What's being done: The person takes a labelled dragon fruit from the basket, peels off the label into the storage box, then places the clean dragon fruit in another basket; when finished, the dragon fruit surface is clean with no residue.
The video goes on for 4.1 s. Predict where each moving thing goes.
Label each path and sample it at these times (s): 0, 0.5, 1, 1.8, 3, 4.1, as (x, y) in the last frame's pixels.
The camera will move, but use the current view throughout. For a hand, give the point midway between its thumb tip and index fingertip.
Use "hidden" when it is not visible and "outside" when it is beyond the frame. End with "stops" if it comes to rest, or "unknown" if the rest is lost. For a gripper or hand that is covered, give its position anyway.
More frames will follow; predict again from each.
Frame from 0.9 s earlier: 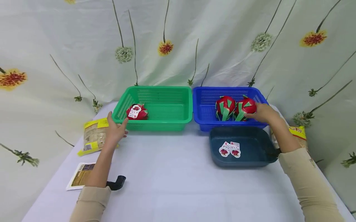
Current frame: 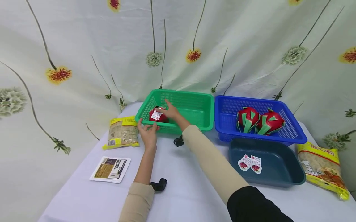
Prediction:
red dragon fruit with green leaves: (159, 116) (159, 115) (160, 111) (202, 155) (193, 152) (195, 153)
white and red sticker label: (156, 115) (158, 114) (161, 109) (208, 153) (201, 152) (201, 152)
left hand: (142, 120) (142, 120) (142, 120) (142, 120) (141, 119) (190, 151)
right hand: (154, 104) (151, 109) (154, 103) (194, 142) (196, 146) (196, 146)

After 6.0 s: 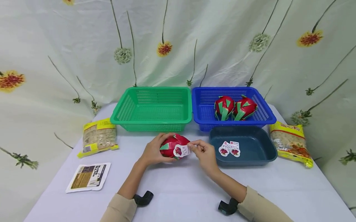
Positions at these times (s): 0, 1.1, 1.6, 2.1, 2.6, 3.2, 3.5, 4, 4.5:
red dragon fruit with green leaves: (174, 147) (175, 146) (175, 145) (175, 145) (175, 144) (181, 137) (209, 100) (241, 106) hidden
white and red sticker label: (181, 150) (246, 150) stops
left hand: (167, 145) (167, 144) (167, 144) (167, 144) (168, 143) (175, 134) (199, 100) (232, 101) unknown
right hand: (184, 142) (235, 143) (232, 144) (235, 148) (235, 146) (258, 106) (256, 112) (256, 113) unknown

